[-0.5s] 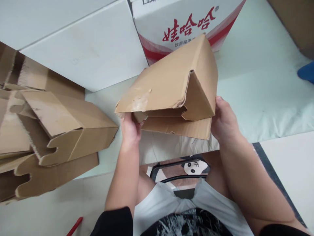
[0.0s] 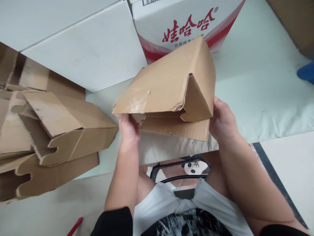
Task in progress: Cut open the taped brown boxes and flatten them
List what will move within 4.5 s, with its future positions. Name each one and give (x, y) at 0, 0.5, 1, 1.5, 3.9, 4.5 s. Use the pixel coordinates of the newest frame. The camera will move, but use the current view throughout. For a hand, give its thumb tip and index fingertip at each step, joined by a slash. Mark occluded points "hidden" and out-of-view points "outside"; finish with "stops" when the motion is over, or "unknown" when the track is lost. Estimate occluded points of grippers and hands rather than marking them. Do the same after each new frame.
small brown cardboard box: (169, 89) (169, 88) (168, 90) (165, 88) (150, 96) (157, 100)
right hand: (211, 94)/(200, 101) (208, 96)/(198, 106) (203, 98)/(195, 106) (199, 100)/(195, 106) (185, 118)/(207, 80) (203, 104)/(206, 82)

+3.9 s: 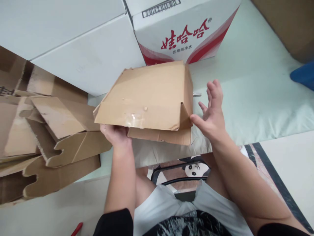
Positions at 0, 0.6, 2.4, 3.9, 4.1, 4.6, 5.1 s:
small brown cardboard box: (150, 100) (156, 104) (150, 107) stops
left hand: (110, 112)/(114, 105) (113, 115)/(116, 105) (101, 116)/(109, 103) (102, 116)/(113, 105) stops
right hand: (183, 120)/(203, 84) (200, 107)/(202, 86) (190, 109)/(191, 97) (186, 110)/(188, 100) (186, 110)/(188, 100) stops

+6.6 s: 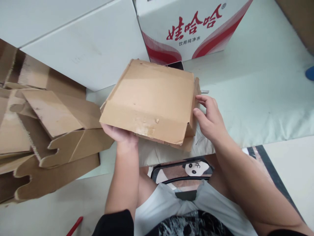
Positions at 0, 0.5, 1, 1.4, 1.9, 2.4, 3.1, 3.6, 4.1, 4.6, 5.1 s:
small brown cardboard box: (153, 102) (153, 102) (154, 102) (153, 103) (153, 102) (154, 102) (154, 100) (151, 99) (152, 95) stops
left hand: (102, 112)/(116, 101) (103, 111)/(121, 100) (105, 111)/(120, 101) (103, 111)/(121, 98) (105, 111)/(118, 99) (104, 110)/(119, 98) (107, 111)/(124, 98) (105, 110)/(119, 96) (105, 109)/(114, 97) (106, 109)/(115, 98) (107, 111)/(116, 102)
right hand: (193, 108)/(194, 99) (191, 110)/(193, 99) (192, 109)/(194, 98) (192, 109)/(194, 98) (192, 109)/(194, 98) (192, 109)/(193, 98) (190, 112)/(191, 99) (178, 127)/(187, 94) (178, 124)/(193, 90) (175, 125)/(194, 90) (189, 118)/(191, 92)

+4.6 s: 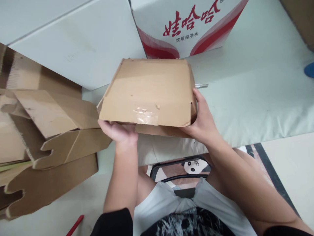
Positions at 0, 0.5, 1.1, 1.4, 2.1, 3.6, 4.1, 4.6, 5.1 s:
small brown cardboard box: (150, 95) (148, 94) (144, 89) (145, 92) (139, 90) (149, 96) (154, 101) (155, 93) (154, 94)
left hand: (100, 109)/(111, 98) (102, 110)/(112, 101) (115, 118)/(127, 110) (127, 107)/(126, 107) (86, 115)/(108, 97) (107, 109)/(113, 105) (115, 109)/(122, 106) (117, 109)/(118, 107) (111, 112)/(110, 110)
right hand: (173, 125)/(191, 88) (187, 117)/(188, 91) (188, 115)/(190, 89) (184, 118)/(184, 95) (178, 127)/(168, 118) (188, 111)/(193, 96) (188, 110)/(191, 100) (192, 109)/(199, 92) (198, 103)/(222, 76)

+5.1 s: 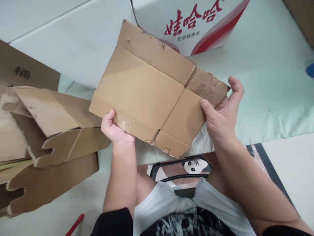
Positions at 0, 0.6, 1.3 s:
small brown cardboard box: (155, 93) (144, 87) (146, 77)
left hand: (112, 111)/(111, 109) (103, 111)/(109, 108) (109, 110)/(110, 99)
right hand: (199, 102)/(223, 76) (201, 99)/(200, 92) (187, 108)/(193, 100)

